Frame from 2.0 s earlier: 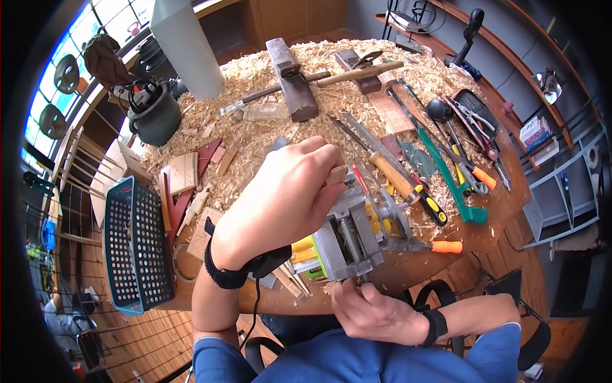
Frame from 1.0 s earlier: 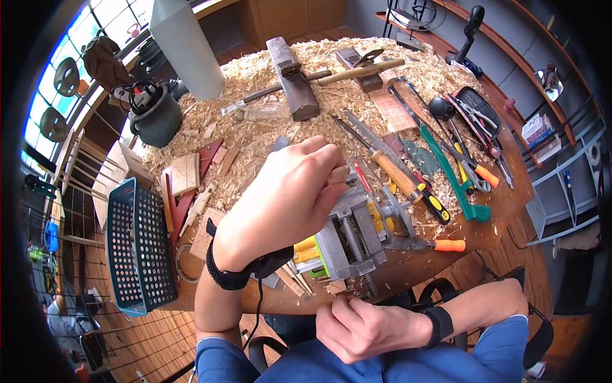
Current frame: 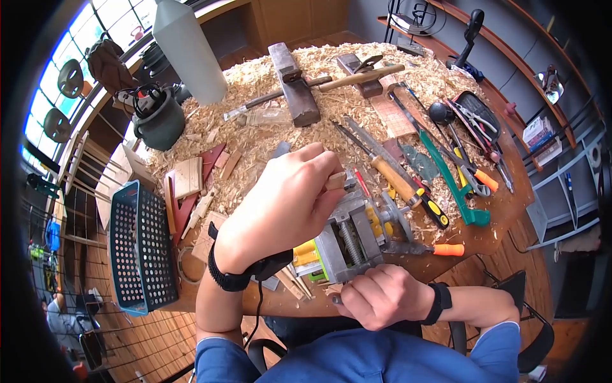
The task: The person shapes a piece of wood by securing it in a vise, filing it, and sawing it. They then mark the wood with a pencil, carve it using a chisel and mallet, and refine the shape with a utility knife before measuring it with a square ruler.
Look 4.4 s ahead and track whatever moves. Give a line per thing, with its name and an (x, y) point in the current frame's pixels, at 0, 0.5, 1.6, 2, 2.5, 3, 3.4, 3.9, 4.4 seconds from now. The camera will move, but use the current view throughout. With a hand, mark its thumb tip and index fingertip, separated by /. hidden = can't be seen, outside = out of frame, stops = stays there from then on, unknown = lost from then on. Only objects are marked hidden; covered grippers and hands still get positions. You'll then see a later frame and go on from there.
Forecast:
orange-handled chisel: (430, 249) (430, 249) (430, 249) (430, 249) (440, 245) (490, 162) (339, 143) (214, 95) (204, 87)
metal vise crank handle: (338, 300) (355, 288) (370, 288) stops
left hand: (335, 191)/(333, 179) (336, 192)/(333, 179) (335, 191)/(331, 184) (335, 199)/(336, 181) (335, 207)/(341, 164) (367, 199)/(371, 148) (354, 195)/(351, 154) (225, 103)/(234, 68) (192, 105)/(237, 52)
right hand: (342, 296)/(354, 290) (349, 310)/(337, 290) (384, 293)/(383, 282) (438, 243)/(443, 223) (460, 252)/(458, 239) (465, 124)/(477, 115) (377, 61)/(350, 52) (461, 151)/(466, 149) (463, 148)/(466, 144)

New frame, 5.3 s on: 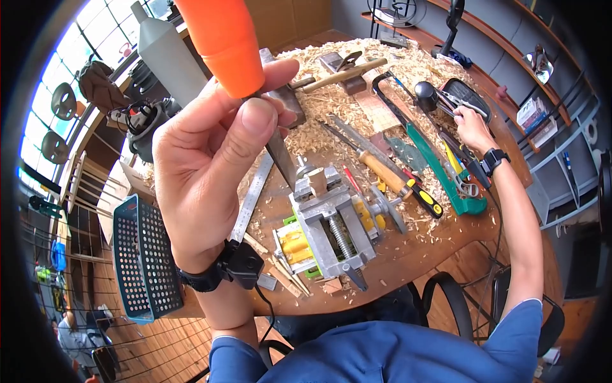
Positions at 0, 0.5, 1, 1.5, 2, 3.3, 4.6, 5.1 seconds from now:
orange-handled chisel: (247, 88) (234, 87) (243, 84) (273, 112) (283, 123) (280, 122) (299, 97) (306, 96)
black rubber mallet: (449, 113) (471, 82) (421, 165) (408, 180) (406, 181) (408, 179) hidden hidden
left hand: (245, 111)/(273, 75) (220, 108)/(259, 74) (231, 99)/(267, 73) (220, 98)/(258, 75) (246, 103)/(268, 71) (221, 107)/(257, 78) (318, 129)/(323, 86) (320, 124)/(324, 83)
right hand: (457, 116)/(456, 112) (473, 95)/(464, 96) (435, 189)/(426, 180) (420, 198)/(415, 174) (417, 201)/(414, 175) (417, 202)/(415, 174) unknown

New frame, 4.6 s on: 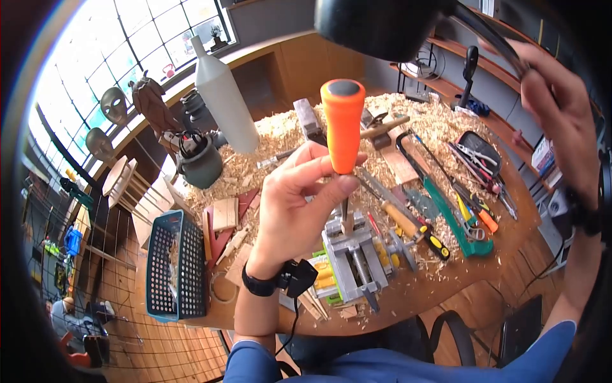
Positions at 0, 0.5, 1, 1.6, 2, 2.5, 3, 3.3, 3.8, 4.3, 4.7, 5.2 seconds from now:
orange-handled chisel: (344, 163) (348, 162) (353, 164) (324, 152) (342, 163) (316, 146) (342, 157) (349, 157) (351, 158) (353, 159) stops
black rubber mallet: (464, 19) (441, 21) (430, 31) (506, 37) (505, 40) (505, 59) (509, 63) (511, 65) (514, 68) (512, 68) (517, 56) hidden
left hand: (355, 185)/(359, 157) (356, 181)/(361, 156) (356, 185)/(360, 164) (338, 170)/(342, 147) (339, 177)/(342, 160) (320, 163)/(333, 129) (339, 173)/(354, 131) (349, 172)/(360, 134) unknown
right hand: (514, 77)/(488, 46) (501, 67)/(477, 53) (510, 78)/(493, 77) (528, 91)/(517, 87) (507, 90)/(507, 83) (520, 98)/(506, 94) (525, 106)/(512, 99) (524, 107)/(512, 99) (520, 105)/(509, 96) (510, 101)/(502, 93) (515, 89)/(504, 79) (511, 82)/(500, 71)

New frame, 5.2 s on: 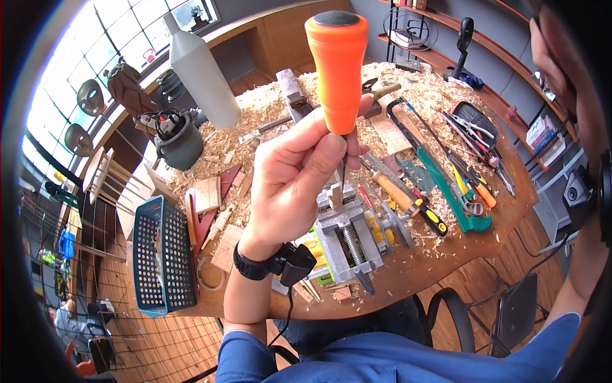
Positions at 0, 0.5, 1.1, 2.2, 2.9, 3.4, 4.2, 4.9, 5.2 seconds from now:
orange-handled chisel: (340, 123) (304, 106) (354, 169) (365, 206) (306, 165) (380, 159) (423, 169) (341, 103) (336, 110)
black rubber mallet: hidden hidden (410, 148) (401, 168) stops
left hand: (338, 140)/(356, 99) (303, 127)/(325, 82) (348, 187)/(347, 165) (349, 194)/(367, 179) (312, 153)/(320, 114) (315, 150)/(319, 120) (339, 160)/(355, 137) (340, 158)/(337, 111) (340, 160)/(338, 119)
right hand: (528, 37)/(512, 27) (531, 31)/(516, 19) (420, 175)/(419, 169) (369, 356)/(350, 370) (390, 203)/(394, 151) (385, 181)/(381, 152) (433, 184)/(431, 162) (282, 20)/(362, 69) (286, 49)/(360, 87)

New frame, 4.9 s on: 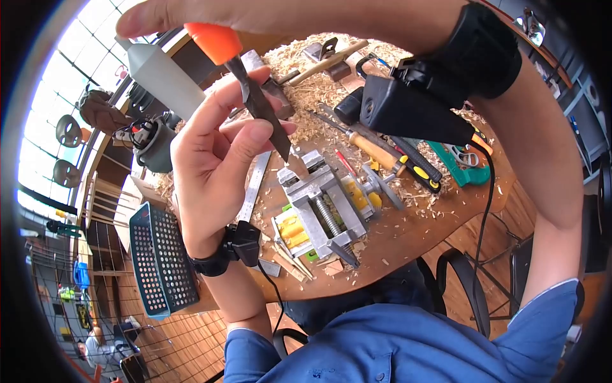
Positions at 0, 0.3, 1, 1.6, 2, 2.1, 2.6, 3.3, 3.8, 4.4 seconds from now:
orange-handled chisel: (234, 65) (232, 74) (232, 80) (234, 83) (229, 83) (224, 82) (256, 71) (256, 75) (256, 76) (255, 81)
black rubber mallet: (382, 132) (382, 132) (382, 132) (382, 132) (382, 132) (382, 132) (379, 124) (392, 10) hidden hidden
left hand: (265, 123)/(258, 75) (267, 125)/(261, 83) (270, 126)/(263, 94) (270, 130)/(263, 94) (235, 100)/(216, 52) (237, 97)/(221, 50) (251, 95)/(237, 39) (252, 100)/(236, 43) (256, 101)/(236, 42) (256, 102)/(232, 42)
right hand: (128, 27)/(223, 22) (136, 46)/(231, 41) (133, 54)/(211, 55) (147, 63)/(217, 53) (98, 126)/(163, 73) (91, 123)/(157, 70) (387, 140)/(396, 130) (404, 28)/(403, 23) unknown

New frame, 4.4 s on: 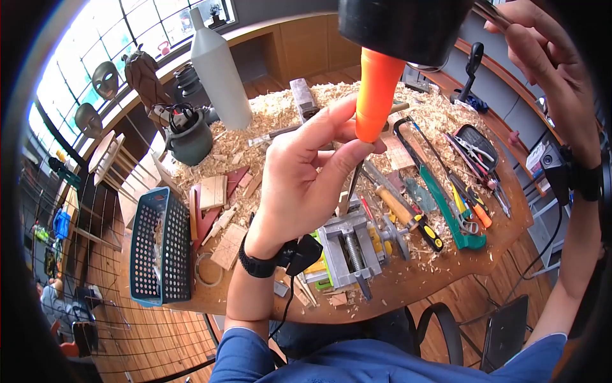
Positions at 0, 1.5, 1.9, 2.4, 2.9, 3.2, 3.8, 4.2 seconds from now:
orange-handled chisel: (368, 134) (394, 147) (391, 146) (398, 151) (396, 153) (392, 150) (377, 141) (329, 110)
black rubber mallet: (459, 14) (530, 73) (520, 74) (518, 75) (522, 82) (513, 81) (428, 68) hidden
left hand: (363, 151)/(359, 93) (382, 160)/(389, 106) (381, 160)/(387, 107) (386, 164)/(396, 113) (388, 166)/(395, 113) (384, 161)/(390, 108) (374, 154)/(373, 104) (330, 120)/(313, 77)
right hand: (520, 39)/(497, 33) (556, 87)/(526, 64) (557, 97)/(525, 69) (554, 92)/(521, 71) (558, 115)/(524, 78) (550, 106)/(520, 77) (550, 107)/(533, 99) (552, 96)/(535, 98)

